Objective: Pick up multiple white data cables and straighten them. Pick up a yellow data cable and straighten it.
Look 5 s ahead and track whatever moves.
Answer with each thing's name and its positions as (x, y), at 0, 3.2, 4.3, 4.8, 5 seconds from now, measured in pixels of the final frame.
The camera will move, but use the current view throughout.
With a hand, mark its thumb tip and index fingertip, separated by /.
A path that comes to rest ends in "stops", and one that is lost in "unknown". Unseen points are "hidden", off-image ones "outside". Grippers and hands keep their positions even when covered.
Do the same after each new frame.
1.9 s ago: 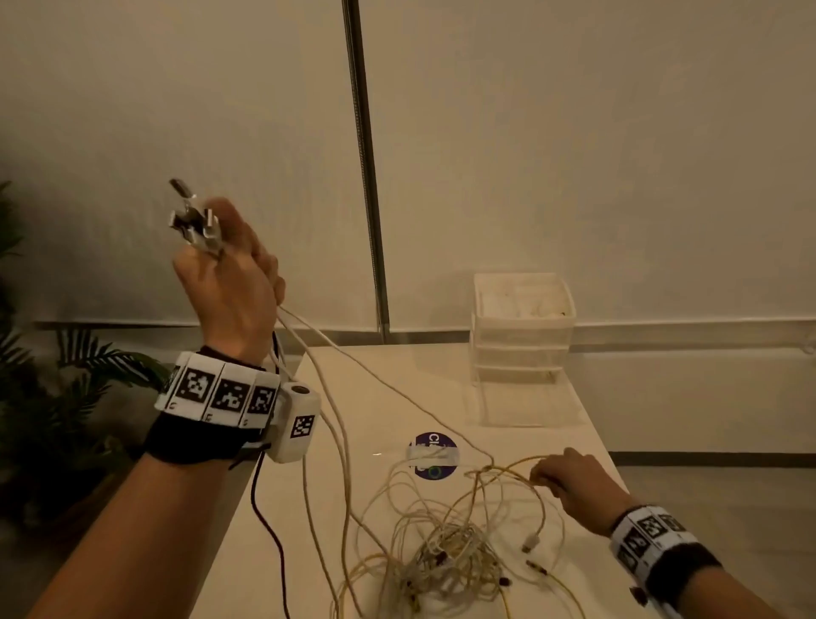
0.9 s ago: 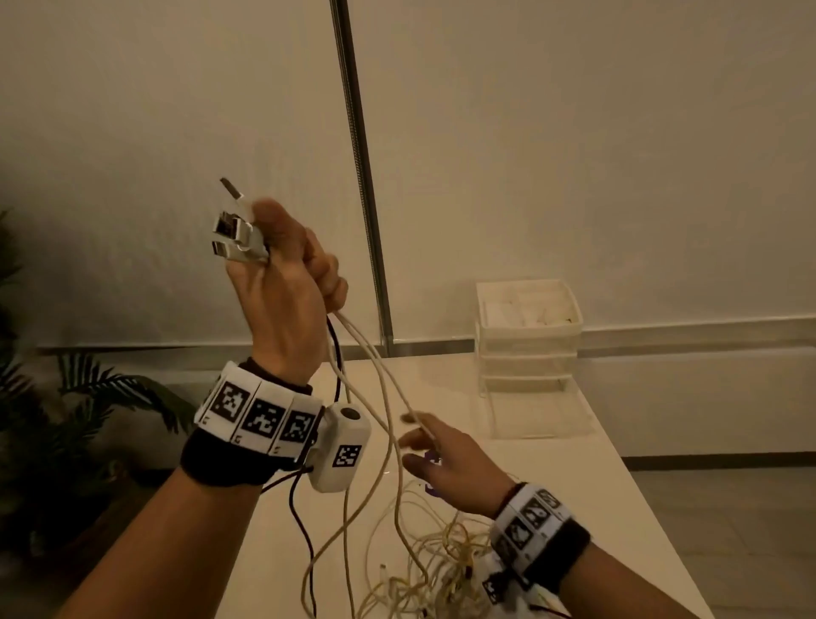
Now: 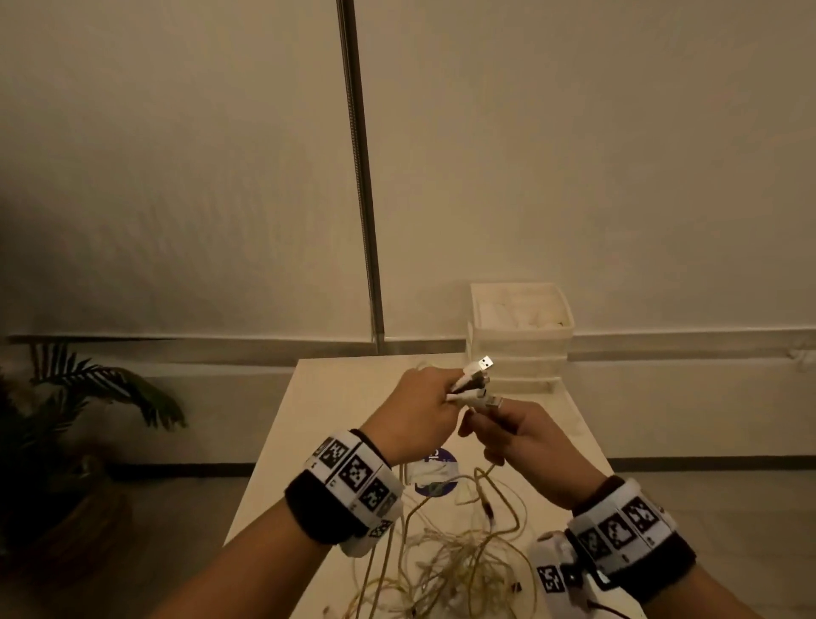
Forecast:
bundle of white data cables: (398, 510) hidden outside outside outside

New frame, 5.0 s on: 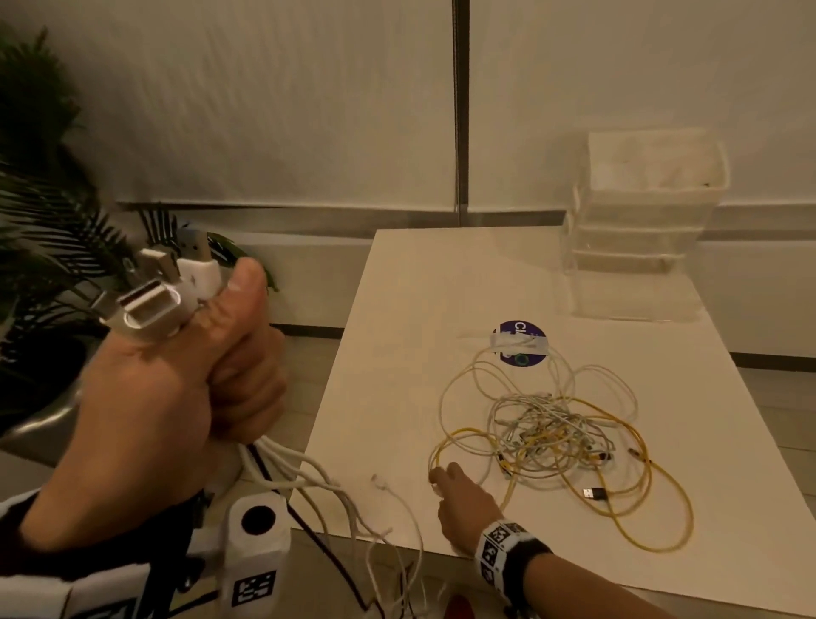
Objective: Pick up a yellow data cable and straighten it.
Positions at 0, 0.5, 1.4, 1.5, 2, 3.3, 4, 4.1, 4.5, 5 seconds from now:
bundle of white data cables: (296, 475) (430, 464) (663, 444) (660, 433) (640, 374) (514, 385) (487, 354) (451, 366) (484, 415) (459, 295)
yellow data cable with black plug: (637, 449) (637, 449) (637, 449) (637, 449) (687, 358) (591, 336) (561, 215) (574, 233) (660, 266) (582, 198)

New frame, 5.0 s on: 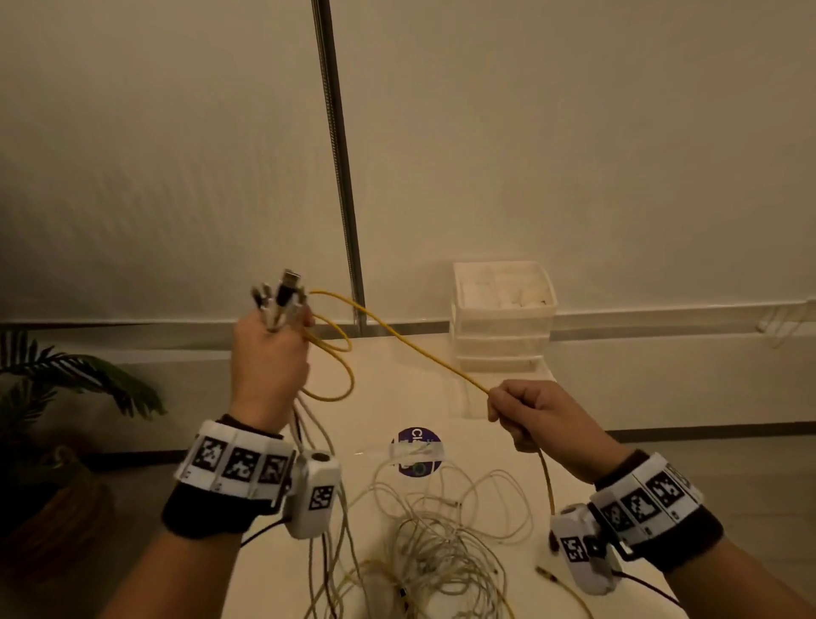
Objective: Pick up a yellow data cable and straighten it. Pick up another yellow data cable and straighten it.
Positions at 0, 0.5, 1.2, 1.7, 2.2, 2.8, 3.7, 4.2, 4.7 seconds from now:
bundle of white data cables: (310, 434) (373, 571) hidden hidden hidden (268, 530) (356, 608) (397, 553) (425, 487)
yellow data cable with black plug: (408, 342) (527, 463) hidden hidden hidden (296, 510) outside (404, 574) (439, 504)
yellow data cable: (571, 593) (571, 593) (571, 593) (571, 593) (571, 593) (571, 593) outside outside (516, 494)
left hand: (304, 297)/(318, 324) (434, 403)/(476, 384) unknown
right hand: (492, 391)/(493, 424) (479, 381)/(475, 417) unknown

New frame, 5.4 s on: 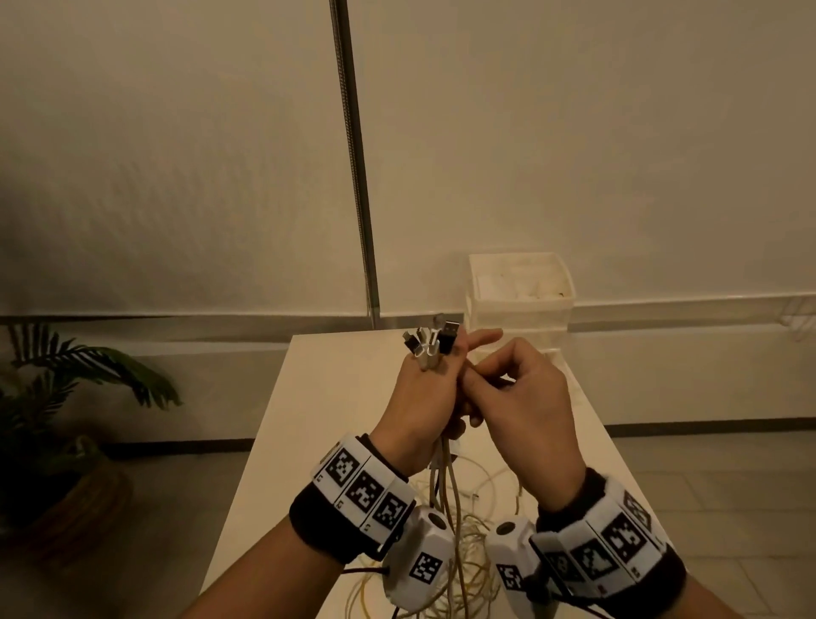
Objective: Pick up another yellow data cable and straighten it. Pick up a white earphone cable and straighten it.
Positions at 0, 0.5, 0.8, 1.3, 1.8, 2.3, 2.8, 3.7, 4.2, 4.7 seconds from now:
bundle of white data cables: (442, 479) (369, 442) (399, 548) (360, 428) (409, 516) (347, 503) (393, 546) hidden hidden hidden
yellow data cable with black plug: (453, 504) (378, 485) (408, 561) (378, 471) (415, 534) (354, 516) (378, 566) hidden hidden hidden
yellow data cable: (519, 491) (452, 439) (524, 481) (454, 354) (509, 450) (436, 349) (521, 463) hidden hidden hidden
left hand: (464, 323)/(503, 338) (388, 280)/(357, 323) (499, 413)/(482, 424) (356, 300)/(356, 310) (460, 361)/(476, 370) (329, 279)/(336, 289) (438, 355)/(464, 354) unknown
right hand: (459, 368)/(474, 373) (500, 460)/(513, 489) (498, 386)/(510, 423) (523, 410)/(519, 442) (481, 355)/(470, 386) (497, 395)/(491, 426) (491, 364)/(475, 389) unknown

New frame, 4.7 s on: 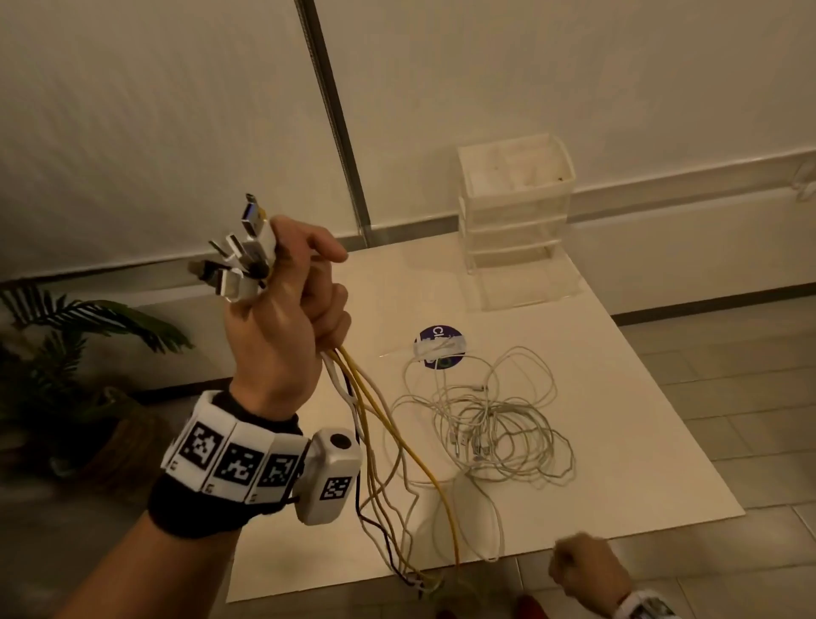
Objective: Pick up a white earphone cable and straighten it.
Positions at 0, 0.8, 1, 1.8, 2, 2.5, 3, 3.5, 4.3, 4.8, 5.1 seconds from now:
bundle of white data cables: hidden (367, 396) (381, 360) (377, 338) (378, 342) (395, 380) (415, 385) (417, 395) (386, 381) (405, 361) (416, 368)
yellow data cable with black plug: hidden (369, 410) (388, 375) (384, 348) (383, 355) (406, 396) (430, 415) (427, 417) (401, 404) (416, 374) (418, 378)
yellow data cable: hidden (421, 422) (432, 389) (406, 352) (409, 361) (415, 407) (438, 427) (436, 429) (411, 416) (420, 383) (422, 383)
white earphone cable: (500, 431) (500, 431) (500, 431) (475, 384) (470, 374) (478, 353) (482, 348) (475, 348) (498, 328) (463, 307) (443, 355)

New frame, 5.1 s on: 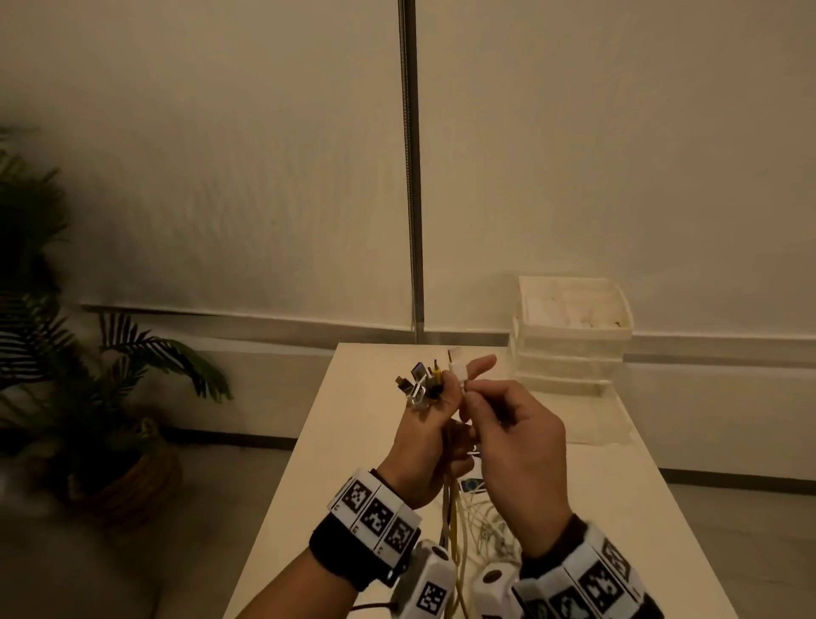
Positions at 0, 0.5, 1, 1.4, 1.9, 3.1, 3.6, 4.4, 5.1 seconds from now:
bundle of white data cables: (453, 517) (415, 490) (353, 576) (423, 575) (374, 541) (421, 587) (402, 506) (431, 576) (393, 548)
yellow data cable with black plug: (453, 530) (437, 519) (385, 594) (441, 599) (399, 550) (443, 596) (435, 516) (453, 586) (421, 552)
yellow data cable: (455, 536) (449, 560) (397, 616) (446, 614) (411, 578) (450, 617) (444, 550) (461, 612) (434, 586)
white earphone cable: (482, 510) (471, 470) (528, 461) (563, 497) (517, 403) (551, 477) (483, 381) (541, 466) (507, 372)
left hand: (461, 369)/(494, 361) (371, 334)/(395, 378) (437, 435)/(467, 427) (474, 425)/(498, 426) (389, 345)/(403, 328) (480, 419)/(522, 400) (377, 286)/(384, 271) (484, 397)/(507, 411) (418, 353)/(423, 294)
right hand: (467, 395)/(460, 389) (475, 484)/(468, 478) (538, 450)/(575, 485) (519, 408)/(535, 443) (558, 447)/(563, 482) (525, 409)/(518, 437) (539, 440)/(537, 468) (530, 391)/(520, 418) (554, 396)/(546, 422)

